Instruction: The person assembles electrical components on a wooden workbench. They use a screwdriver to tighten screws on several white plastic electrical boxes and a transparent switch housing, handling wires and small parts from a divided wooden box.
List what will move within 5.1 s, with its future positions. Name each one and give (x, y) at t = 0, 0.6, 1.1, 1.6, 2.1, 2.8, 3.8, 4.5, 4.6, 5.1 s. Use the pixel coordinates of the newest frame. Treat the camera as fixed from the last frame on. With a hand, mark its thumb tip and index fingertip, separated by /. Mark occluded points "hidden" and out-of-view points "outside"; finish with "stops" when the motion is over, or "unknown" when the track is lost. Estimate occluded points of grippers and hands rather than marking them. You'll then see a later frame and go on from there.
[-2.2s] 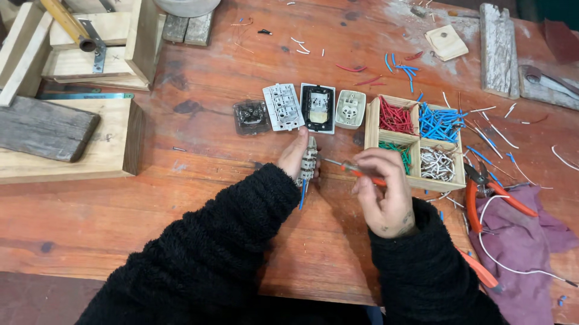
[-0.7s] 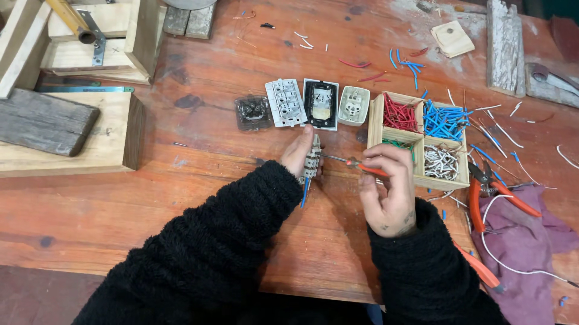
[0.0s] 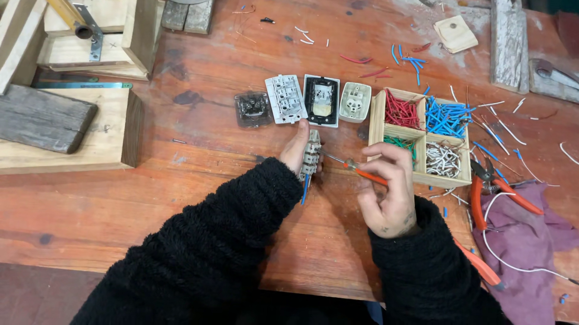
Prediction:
right hand: (365, 176)/(364, 165) (368, 171)/(368, 160) (365, 174)/(360, 165) (368, 176)/(364, 169) (370, 178)/(366, 178) (373, 177)/(368, 176) (363, 174)/(359, 167) (364, 175)/(359, 164) (359, 180)/(359, 167) (358, 178)/(357, 171)

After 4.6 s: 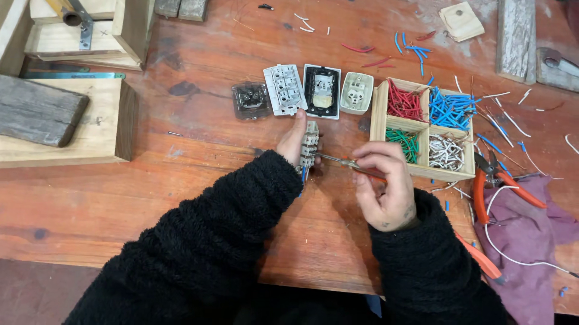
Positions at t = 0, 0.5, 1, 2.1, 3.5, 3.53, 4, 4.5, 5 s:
right hand: (361, 173)/(361, 160) (360, 171)/(359, 164) (370, 169)/(371, 165) (371, 166)/(366, 160) (369, 171)/(359, 160) (369, 170)/(361, 159) (365, 172)/(356, 163) (363, 175)/(357, 164) (366, 170)/(361, 160)

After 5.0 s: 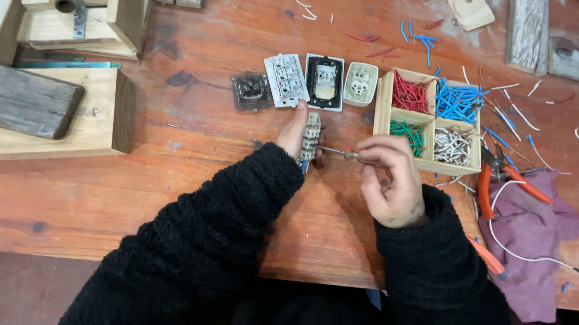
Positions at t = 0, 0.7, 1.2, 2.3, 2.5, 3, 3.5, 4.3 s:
white plastic switch module: (310, 138) (312, 138) (311, 137) (303, 135) (303, 136) (298, 132) (277, 112) (311, 139)
orange-handled screwdriver: (354, 156) (354, 166) (377, 191) hidden hidden hidden hidden hidden
short blue wire: (304, 167) (304, 167) (306, 176) (307, 167) (307, 168) (306, 169) (325, 159) (325, 159)
short white wire: hidden hidden (312, 168) (313, 164) (313, 164) (311, 162) (295, 146) (315, 172)
left hand: (304, 101)/(325, 128) (306, 100)/(325, 127) (294, 97)/(332, 123) (272, 99)/(319, 112) (272, 100)/(318, 113) (259, 96)/(308, 104) (236, 80)/(291, 85) (285, 105)/(331, 116)
right hand: (368, 164)/(364, 153) (358, 173)/(353, 163) (402, 161)/(400, 150) (312, 183)/(314, 187) (311, 183)/(314, 188) (311, 189)/(312, 192) (321, 180)/(320, 182) (314, 170)/(311, 180)

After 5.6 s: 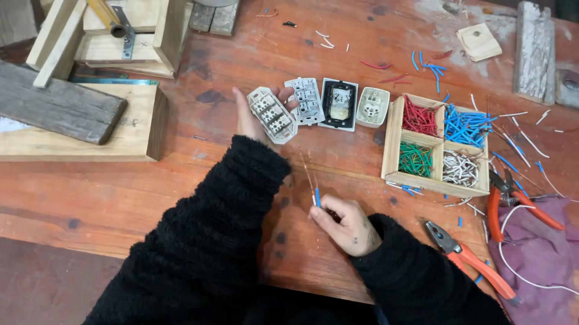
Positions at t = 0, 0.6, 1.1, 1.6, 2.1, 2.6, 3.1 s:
white plastic switch module: (272, 115) (319, 161) (323, 172) (333, 178) (329, 181) (333, 184) (333, 189)
short blue wire: (317, 194) (369, 175) (530, 216) (534, 179) (497, 176) (516, 177) hidden
short white wire: (313, 196) (370, 177) (526, 215) (528, 181) hidden hidden hidden
left hand: (235, 91)/(276, 90) (334, 134)/(325, 139) (322, 163)/(321, 149) (340, 168)/(336, 153) (342, 169)/(336, 153) (341, 162)/(336, 154) (307, 232)/(307, 230)
right hand: (312, 209)/(319, 223) (367, 187)/(361, 197) (519, 226)/(513, 241) (534, 186)/(517, 194) (521, 186)/(514, 187) (578, 159)/outside (546, 249)/(543, 231)

